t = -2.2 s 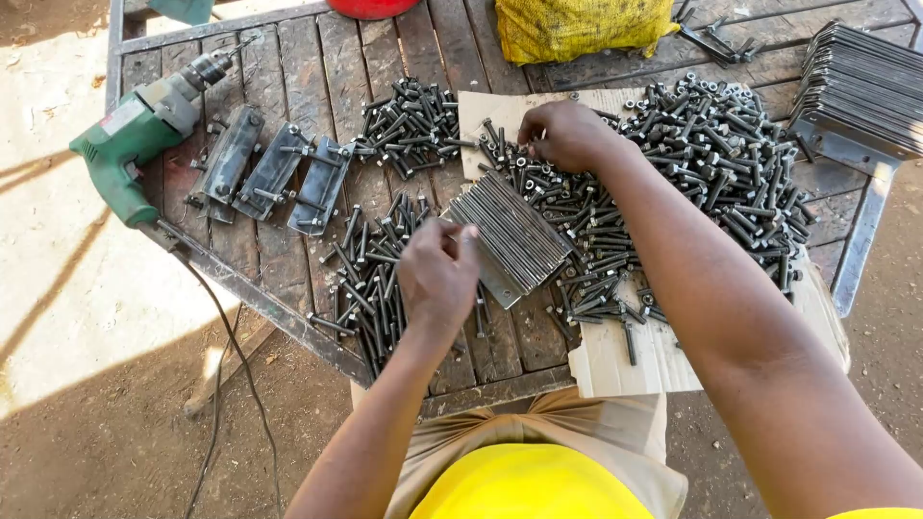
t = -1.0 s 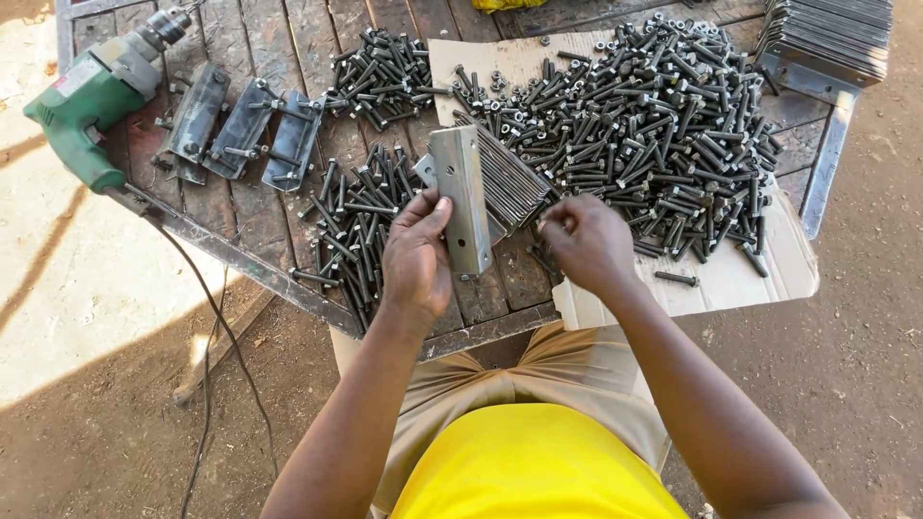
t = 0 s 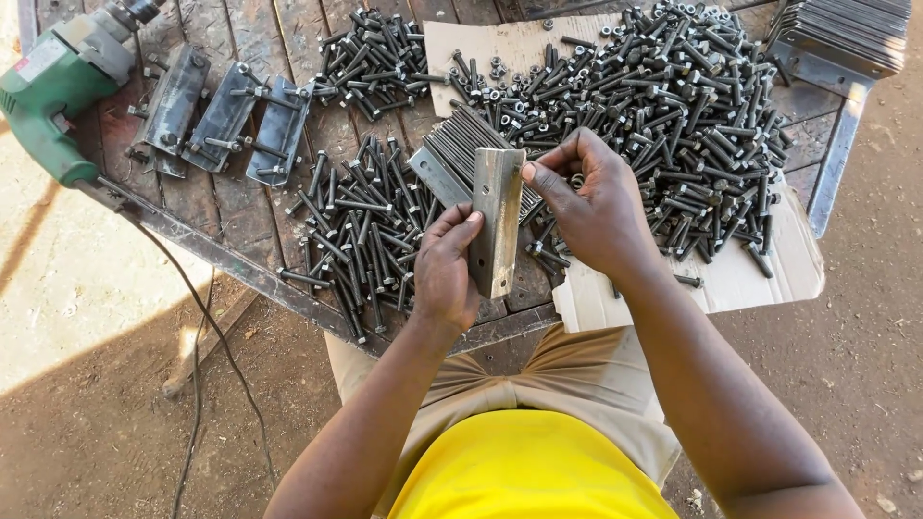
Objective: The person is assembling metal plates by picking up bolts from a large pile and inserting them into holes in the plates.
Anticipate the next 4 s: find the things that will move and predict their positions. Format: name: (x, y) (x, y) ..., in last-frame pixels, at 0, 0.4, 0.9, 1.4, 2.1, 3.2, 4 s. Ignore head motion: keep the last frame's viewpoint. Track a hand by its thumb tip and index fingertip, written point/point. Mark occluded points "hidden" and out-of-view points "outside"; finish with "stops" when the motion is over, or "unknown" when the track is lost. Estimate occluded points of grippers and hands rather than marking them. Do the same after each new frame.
metal angle plate with holes: (496, 222) (503, 227) (498, 240) (475, 218) (453, 205) (456, 200) (460, 237)
short hex bolt: (524, 172) (526, 177) (518, 195) (475, 159) (434, 152) hidden (460, 188)
short hex bolt: hidden hidden hidden (546, 254) (507, 250) hidden hidden
left hand: (480, 217)/(483, 211) (484, 220)/(489, 209) (480, 232)/(494, 220) (477, 201)/(473, 205) (460, 186)/(454, 199) (488, 198)/(403, 161) (455, 221)/(421, 157)
right hand: (529, 168)/(544, 168) (522, 187)/(539, 174) (517, 194)/(542, 200) (545, 269)/(556, 250) (504, 251)/(500, 235) (483, 274)/(502, 271) (526, 222)/(518, 210)

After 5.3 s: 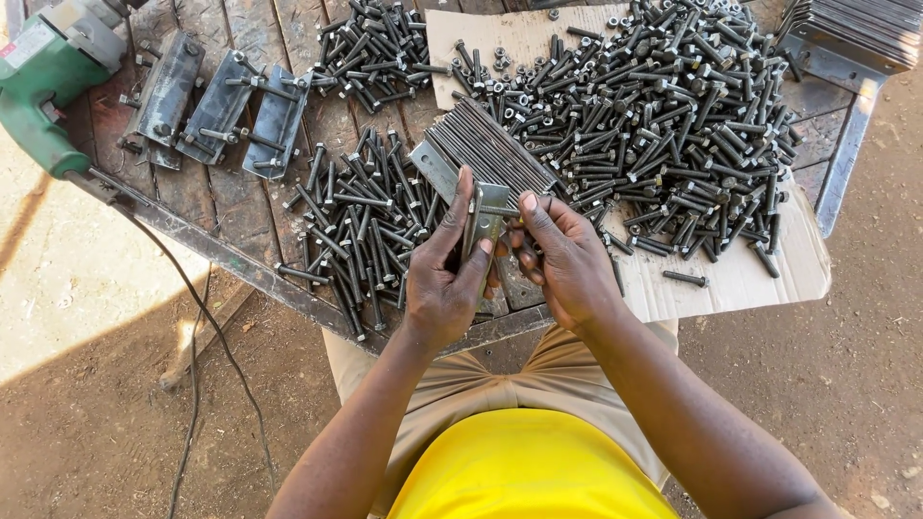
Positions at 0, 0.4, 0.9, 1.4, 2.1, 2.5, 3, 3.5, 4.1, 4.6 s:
metal angle plate with holes: (485, 238) (481, 248) (487, 244) (485, 237) (437, 201) (447, 202) (448, 203) (444, 209) (447, 208) (456, 203)
short hex bolt: (495, 211) (491, 210) (495, 204) (490, 193) (421, 145) (439, 152) (443, 152) (433, 153) (442, 150) (454, 152)
small hex nut: hidden (519, 216) (521, 210) (514, 197) (444, 139) (462, 146) (464, 147) (454, 148) (463, 147) (479, 151)
small hex nut: hidden hidden hidden hidden hidden (502, 262) (495, 267) (492, 272) (489, 279) (494, 279)
left hand: (485, 243)/(466, 175) (486, 249)/(469, 173) (480, 245)/(466, 160) (481, 240)/(465, 153) (437, 189)/(383, 120) (450, 189)/(398, 127) (450, 191)/(400, 126) (444, 192)/(399, 129) (450, 197)/(406, 121) (461, 195)/(414, 107)
right hand: (529, 199)/(516, 222) (553, 199)/(539, 199) (535, 233)/(532, 227) (532, 215)/(525, 198) (514, 254)/(508, 246) (505, 273)/(486, 250) (498, 279)/(493, 258) (494, 282)/(490, 271) (490, 281)/(488, 277) (525, 260)/(514, 272)

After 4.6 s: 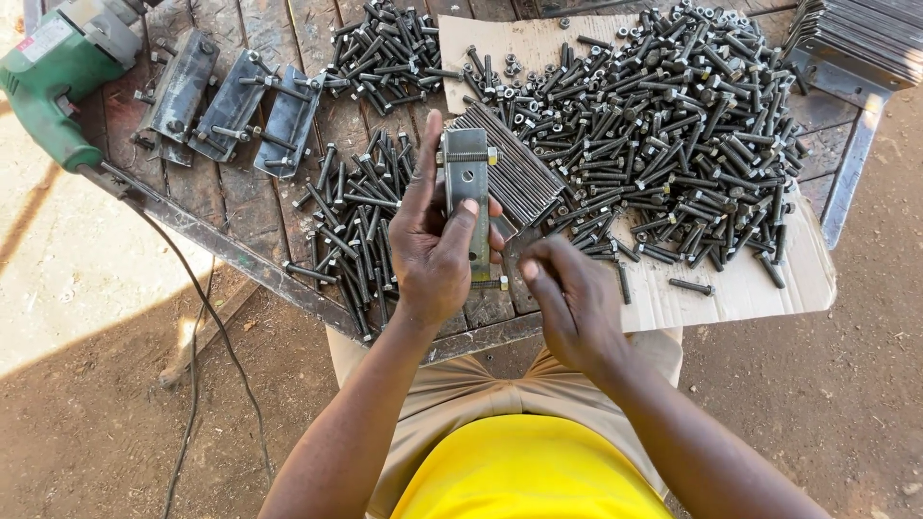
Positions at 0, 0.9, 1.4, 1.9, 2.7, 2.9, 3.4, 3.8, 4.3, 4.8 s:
metal angle plate with holes: (467, 206) (472, 191) (469, 193) (474, 209) (384, 242) (328, 245) (324, 246) (359, 226) (353, 234) (368, 235)
short hex bolt: (467, 156) (471, 141) (467, 146) (471, 171) (364, 189) (307, 190) (320, 185) hidden hidden hidden
short hex bolt: (486, 284) (490, 270) (487, 274) (458, 289) (413, 313) (364, 313) (355, 305) hidden hidden hidden
small hex nut: (492, 156) (496, 139) (492, 144) (497, 169) (386, 182) (330, 181) hidden hidden hidden hidden
small hex nut: (503, 283) (504, 270) (502, 274) (476, 286) (430, 308) (382, 303) hidden hidden hidden hidden
left hand: (472, 198)/(429, 110) (474, 190)/(432, 102) (470, 189)/(428, 102) (476, 215)/(431, 133) (382, 231)/(321, 166) (293, 226)/(252, 165) (332, 226)/(287, 199) (359, 227)/(334, 190) (355, 231)/(333, 195) (365, 235)/(341, 203)
right hand: (534, 265)/(521, 276) (515, 283)/(514, 273) (500, 287)/(509, 278) (498, 277)/(505, 305) (440, 284)/(460, 319) (416, 227)/(434, 238) (396, 196)/(395, 187) (397, 206)/(395, 201) (382, 212)/(385, 208) (375, 180)/(407, 177)

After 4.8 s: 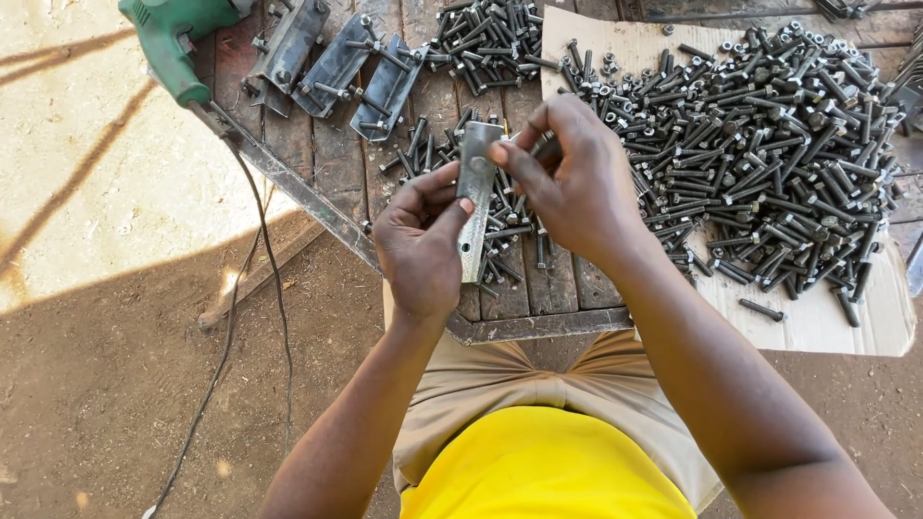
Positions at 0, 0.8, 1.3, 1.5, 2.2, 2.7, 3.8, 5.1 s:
metal angle plate with holes: (475, 202) (456, 197) (459, 188) (476, 193) (516, 191) (523, 188) (527, 208) (552, 233)
short hex bolt: hidden hidden hidden hidden (517, 127) (502, 131) (530, 155) (563, 179)
short hex bolt: hidden hidden hidden hidden (533, 251) (562, 242) (535, 271) (552, 297)
long hex bolt: (487, 160) (438, 165) (445, 157) (467, 161) hidden hidden (566, 165) (596, 195)
long hex bolt: hidden (522, 198) (503, 230) (506, 238) hidden hidden (567, 238) (586, 268)
small hex nut: hidden hidden hidden hidden hidden hidden (591, 161) (613, 197)
left hand: (472, 201)/(456, 166) (457, 197)/(433, 176) (462, 188)/(435, 171) (479, 192)/(457, 172) (482, 181)/(484, 163) (467, 148)/(502, 148) (493, 151)/(500, 159) (526, 169)/(532, 181)
right hand: (496, 149)/(527, 150) (547, 211)/(544, 208) (526, 241)/(530, 236) (500, 251)/(524, 241) (599, 60)/(619, 55) (626, 61)/(633, 51) (597, 168)/(599, 146) (624, 188)/(603, 203)

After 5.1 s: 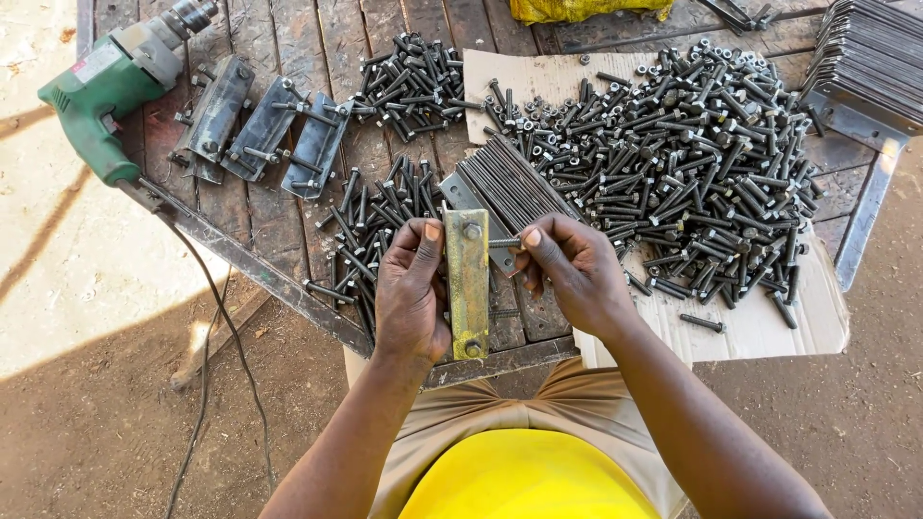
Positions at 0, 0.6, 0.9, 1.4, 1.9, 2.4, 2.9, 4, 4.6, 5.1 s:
metal angle plate with holes: (467, 284) (468, 293) (464, 287) (456, 273) (434, 241) (429, 236) (406, 238) (397, 256) (400, 262) (402, 265)
short hex bolt: (472, 231) (473, 244) (469, 235) (460, 219) (425, 178) (399, 180) (369, 181) (364, 197) (366, 206) (368, 203)
short hex bolt: (473, 347) (467, 357) (464, 352) (459, 340) (450, 313) (460, 288) (446, 300) (431, 311) (426, 311) (435, 326)
long hex bolt: (505, 242) (507, 256) (502, 248) (495, 234) (463, 199) (437, 191) (412, 190) (408, 208) (410, 214) (415, 216)
long hex bolt: (503, 314) (502, 325) (500, 321) (495, 310) (483, 282) (487, 263) (468, 260) (459, 278) (459, 284) (465, 293)
small hex nut: (524, 241) (526, 256) (522, 249) (512, 234) (482, 196) (450, 183) (428, 178) (424, 199) (425, 202) (433, 208)
small hex nut: hidden hidden hidden hidden hidden hidden (531, 91) (474, 273) (472, 278) (483, 289)
left hand: (433, 226)/(442, 235) (437, 233)/(444, 243) (431, 229)/(439, 237) (424, 213)/(433, 221) (396, 189)/(422, 187) (391, 208)/(413, 203) (354, 200)/(391, 196) (356, 212)/(381, 217) stops
right hand: (532, 233)/(517, 247) (530, 262)/(515, 250) (538, 251)/(521, 239) (516, 240)/(516, 225) (554, 128)/(554, 126) (530, 120)/(540, 104) (535, 100)/(544, 91) (474, 280)/(470, 261) (472, 286)/(468, 271) (494, 261)/(475, 286)

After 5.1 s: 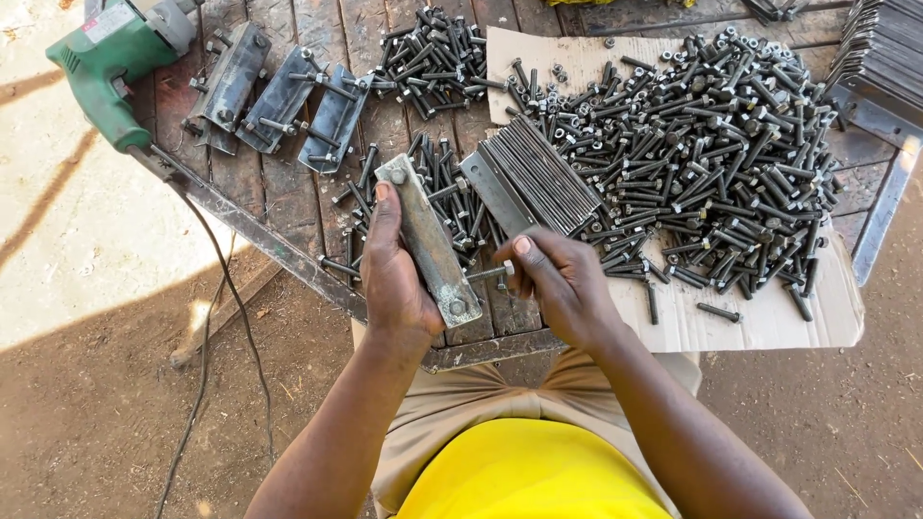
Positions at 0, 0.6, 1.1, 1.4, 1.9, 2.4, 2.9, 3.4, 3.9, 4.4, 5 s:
metal angle plate with holes: (428, 241) (427, 232) (448, 227) (456, 235) (456, 232) (256, 41) (272, 64) (263, 78) stops
metal angle plate with holes: (499, 198) (499, 198) (499, 198) (499, 198) (499, 198) (499, 198) (499, 198) (499, 198) (509, 208) (482, 184) (483, 191)
short hex bolt: (398, 176) (398, 164) (421, 159) (435, 166) (441, 163) (276, 32) (282, 43) stops
short hex bolt: (457, 306) (455, 301) (473, 300) (477, 312) (471, 309) (385, 236) (310, 173) (244, 117) stops
long hex bolt: (443, 192) (443, 186) (468, 180) (478, 189) (480, 196) hidden hidden hidden hidden hidden hidden
long hex bolt: (487, 274) (484, 269) (498, 269) (501, 279) (498, 279) (419, 222) (345, 169) (277, 120) stops
small hex nut: (461, 185) (464, 178) (488, 173) (498, 183) (498, 202) hidden hidden hidden hidden hidden hidden
small hex nut: (509, 268) (505, 265) (515, 266) (517, 278) (514, 280) (434, 224) (361, 172) (293, 124) stops
left hand: (384, 189)/(408, 196) (382, 183)/(410, 184) (402, 172)/(428, 178) (415, 182)/(443, 187) (422, 173)/(452, 182) (276, 86)/(226, 25) (287, 85)/(262, 55) (511, 192)/(496, 198) (524, 200)/(502, 204) (477, 192)/(470, 198) (468, 191)/(476, 201)
right hand: (521, 241)/(500, 265) (516, 267)/(498, 256) (541, 247)/(529, 236) (547, 204)/(533, 191) (514, 240)/(515, 230) (482, 242)/(476, 209) (481, 211)/(482, 193) (535, 207)/(538, 192) (583, 192)/(579, 191) (509, 77)/(533, 91) (607, 67)/(597, 62)

